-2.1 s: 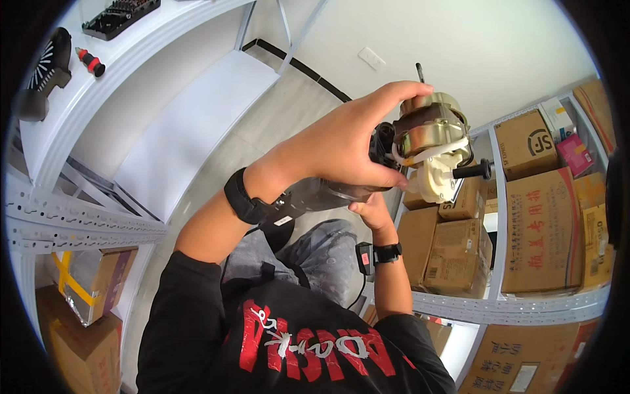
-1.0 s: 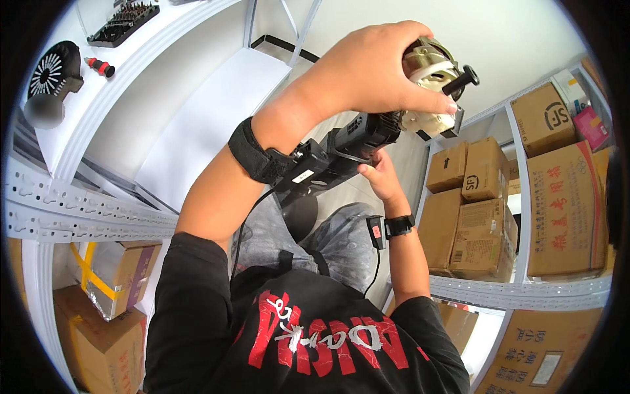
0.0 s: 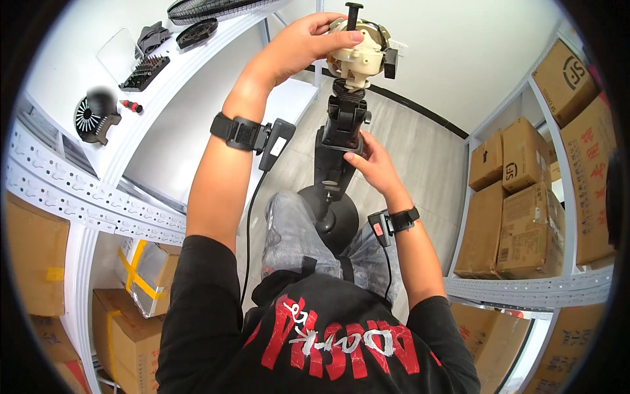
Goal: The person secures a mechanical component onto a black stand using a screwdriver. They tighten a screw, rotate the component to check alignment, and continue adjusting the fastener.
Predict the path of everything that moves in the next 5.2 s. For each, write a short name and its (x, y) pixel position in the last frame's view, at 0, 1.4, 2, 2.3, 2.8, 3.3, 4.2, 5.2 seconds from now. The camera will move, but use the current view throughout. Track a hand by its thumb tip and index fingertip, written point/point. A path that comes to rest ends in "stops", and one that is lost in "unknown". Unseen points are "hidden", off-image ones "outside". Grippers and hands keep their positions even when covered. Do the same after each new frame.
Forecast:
black fan stand with exposed motor: (346, 110) (344, 111) (345, 111) (342, 108) (346, 113) (346, 117) (350, 123) (344, 129)
left hand: (363, 37)/(358, 28) (364, 133)/(347, 106) (364, 133)/(348, 113) (349, 136)/(347, 116) (365, 133)/(334, 96) (360, 133)/(333, 103) (356, 142)/(327, 100) (371, 102)/(349, 26)
right hand: (344, 156)/(347, 131) (344, 153)/(349, 131) (344, 154)/(350, 133) (329, 156)/(354, 145) (343, 163)/(344, 126) (339, 164)/(340, 129) (340, 176)/(343, 144) (336, 178)/(342, 145)

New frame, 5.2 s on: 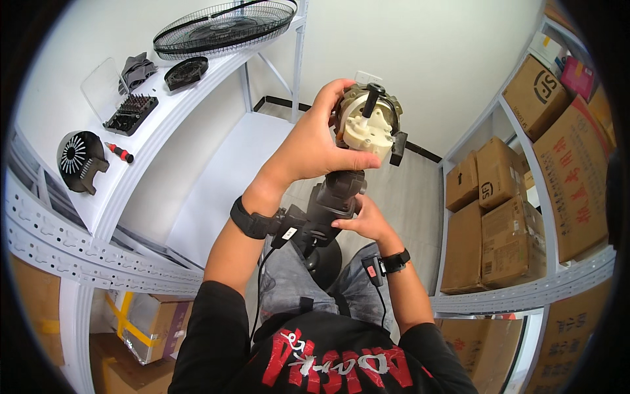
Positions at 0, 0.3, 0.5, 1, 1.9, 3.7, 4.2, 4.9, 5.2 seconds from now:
black fan stand with exposed motor: (345, 185) (343, 194) (347, 183) (342, 194) (347, 172) (343, 180) stops
red and black screwdriver: (119, 152) (119, 152) (119, 152) (119, 152) (119, 152) (126, 153) (260, 246) (457, 214) (483, 179)
left hand: (379, 168)/(354, 84) (376, 183)/(355, 86) (369, 197)/(357, 91) (368, 187)/(349, 84) (323, 179)/(309, 118) (131, 193)/(123, 182) (187, 200)/(181, 179) (335, 205)/(316, 162) (364, 191)/(323, 79)
right hand: (333, 226)/(335, 193) (332, 227)/(334, 193) (334, 225)/(338, 187) (332, 221)/(336, 185) (340, 217)/(351, 179) (146, 171)/(134, 158) (281, 267)/(279, 252) (451, 219)/(449, 201) (500, 182)/(486, 166)

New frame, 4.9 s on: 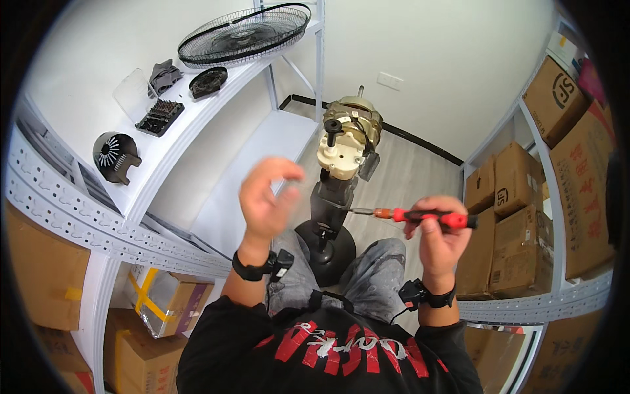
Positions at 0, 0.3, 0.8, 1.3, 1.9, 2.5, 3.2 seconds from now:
black fan stand with exposed motor: (337, 185) (337, 185) (344, 170) stops
red and black screwdriver: (418, 216) (444, 185) (430, 125) (435, 110) (415, 114) (404, 106) (392, 106)
left hand: (315, 201)/(305, 166) (344, 191)/(316, 94) (365, 188)/(336, 104) (365, 178)/(338, 105) stops
right hand: (421, 220)/(422, 203) (470, 189)/(460, 172) (442, 117)/(444, 107) (445, 101)/(456, 79) (424, 102)/(434, 67) (414, 91)/(415, 59) (395, 97)/(394, 63)

